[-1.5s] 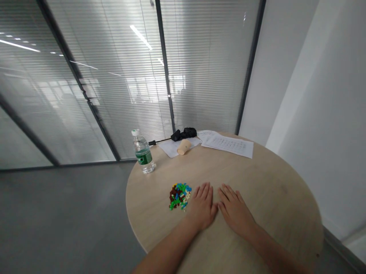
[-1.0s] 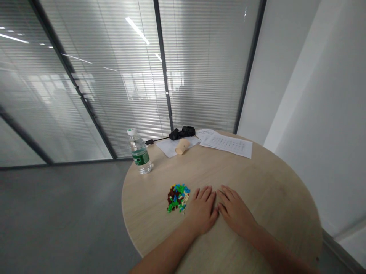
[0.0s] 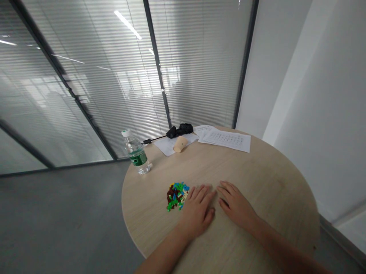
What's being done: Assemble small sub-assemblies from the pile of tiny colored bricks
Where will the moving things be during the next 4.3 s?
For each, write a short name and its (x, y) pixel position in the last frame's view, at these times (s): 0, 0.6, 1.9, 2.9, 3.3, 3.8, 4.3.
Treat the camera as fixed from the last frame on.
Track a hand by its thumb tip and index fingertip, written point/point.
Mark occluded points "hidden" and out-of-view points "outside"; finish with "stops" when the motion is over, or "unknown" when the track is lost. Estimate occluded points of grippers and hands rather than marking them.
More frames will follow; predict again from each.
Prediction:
pile of tiny colored bricks: (177, 196) (181, 193) (205, 207) (210, 210) stops
tiny brown brick: hidden hidden hidden hidden (208, 197) (207, 184) (193, 180)
left hand: (212, 211)/(216, 192) (184, 195)/(179, 179) (194, 190)/(193, 182) (204, 174)/(210, 177) (207, 174)/(211, 180) (206, 184)/(206, 186) (190, 180)/(190, 180)
right hand: (221, 198)/(216, 188) (221, 198)/(216, 189) (207, 198)/(197, 190) (208, 196)/(206, 198) (211, 198)/(210, 198) (207, 186)/(206, 187) (211, 185)/(208, 183)

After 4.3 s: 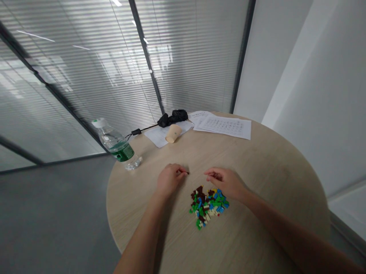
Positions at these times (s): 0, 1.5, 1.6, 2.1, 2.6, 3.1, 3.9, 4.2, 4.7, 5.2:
tiny brown brick: hidden (202, 191) (203, 191) (203, 178) (194, 172) (185, 172) hidden hidden hidden hidden
left hand: (185, 174)/(185, 174) (183, 175)/(187, 174) (183, 175)/(187, 175) (199, 177)/(201, 174) (193, 173)/(194, 173) (185, 173)/(184, 175) (183, 172)/(187, 174) stops
right hand: (208, 179)/(204, 176) (203, 193)/(202, 192) (203, 192)/(202, 193) (204, 179)/(205, 179) (206, 175)/(206, 176) (207, 175)/(206, 174) (207, 175)/(206, 175) (208, 175)/(206, 174) (208, 178)/(205, 177) (210, 186)/(199, 188)

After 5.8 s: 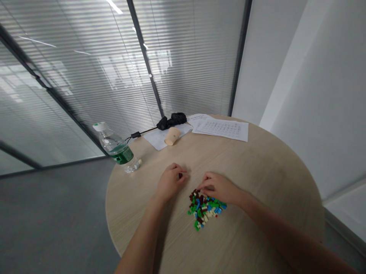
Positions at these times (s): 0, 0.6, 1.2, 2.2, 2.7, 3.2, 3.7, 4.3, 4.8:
tiny brown brick: hidden (199, 192) (201, 181) (182, 178) hidden hidden hidden hidden hidden
tiny brown brick: hidden hidden hidden hidden hidden hidden (198, 191) (200, 180) (195, 177)
left hand: (186, 176)/(188, 174) (192, 190)/(195, 191) (201, 183)/(202, 183) (180, 179)/(181, 179) (181, 180)/(184, 175) (182, 179)/(187, 174) (185, 177)/(187, 176) (197, 179)/(198, 178) (194, 177)/(194, 178)
right hand: (202, 191)/(197, 191) (203, 194)/(199, 193) (202, 181)/(202, 184) (206, 180)/(202, 177) (206, 181)/(202, 178) (205, 183)/(202, 182) (202, 189)/(196, 190) (203, 182)/(200, 183) (203, 177)/(201, 179)

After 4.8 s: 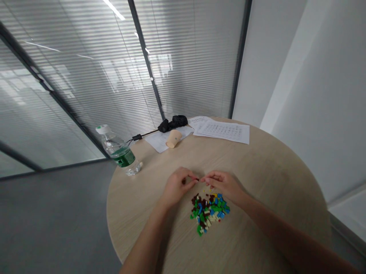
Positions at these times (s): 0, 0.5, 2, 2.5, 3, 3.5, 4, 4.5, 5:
tiny brown brick: (198, 180) (184, 182) (186, 179) hidden hidden hidden hidden hidden hidden
tiny blue brick: hidden hidden hidden (214, 204) (210, 187) (198, 175) (198, 177) hidden hidden
left hand: (196, 180)/(196, 181) (184, 178)/(186, 179) (201, 196)/(205, 198) (201, 191)/(205, 193) (209, 192)/(209, 188) (196, 175)/(198, 174) (196, 176)/(198, 172) (200, 179)/(201, 179) (197, 178)/(201, 178)
right hand: (205, 180)/(204, 182) (209, 178)/(206, 180) (220, 202)/(214, 203) (218, 207)/(214, 206) (210, 188)/(211, 187) (209, 177)/(207, 172) (210, 178)/(206, 176) (210, 185)/(207, 185) (211, 190)/(210, 191)

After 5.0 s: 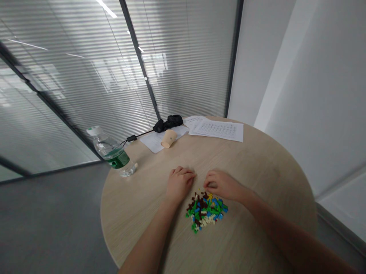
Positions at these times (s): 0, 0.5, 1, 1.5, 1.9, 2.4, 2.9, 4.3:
tiny yellow brick: (205, 188) (205, 172) (206, 171) hidden hidden hidden hidden hidden
tiny brown brick: hidden hidden hidden hidden hidden hidden (203, 193) (200, 184)
left hand: (192, 178)/(196, 177) (196, 182)/(197, 183) (192, 179)/(195, 174) (192, 178)/(194, 175) (181, 177)/(182, 172) (182, 179)/(185, 178) (180, 178)/(182, 180) (198, 185)/(200, 186)
right hand: (207, 189)/(205, 190) (206, 173)/(205, 173) (207, 171)/(205, 171) (199, 190)/(197, 192) (208, 174)/(207, 174) (207, 174)/(206, 174) (205, 191)/(204, 193) (202, 184)/(202, 184)

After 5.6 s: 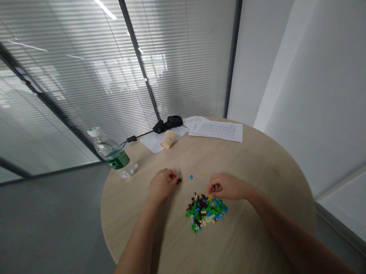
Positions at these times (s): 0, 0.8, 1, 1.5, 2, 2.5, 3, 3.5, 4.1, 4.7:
tiny yellow brick: (210, 197) (210, 195) (210, 195) (207, 175) (206, 175) (206, 175) (206, 175) hidden hidden hidden
tiny brown brick: hidden hidden hidden hidden hidden hidden (200, 204) (200, 189) (179, 179) (180, 180)
left hand: (176, 178)/(176, 180) (181, 177)/(182, 179) (180, 177)/(182, 178) (187, 181)/(189, 182) (196, 217)/(199, 207) (193, 205)/(198, 204) (193, 207)/(198, 208) (199, 189)/(199, 191) (177, 178)/(179, 178) (178, 180)/(179, 179)
right hand: (213, 195)/(209, 196) (210, 194)/(211, 197) (210, 196)/(210, 195) (208, 176)/(208, 176) (208, 177)/(206, 175) (201, 202)/(200, 200) (201, 209)/(200, 207) (203, 190)/(201, 189) (204, 181)/(203, 182) (198, 193)/(196, 195)

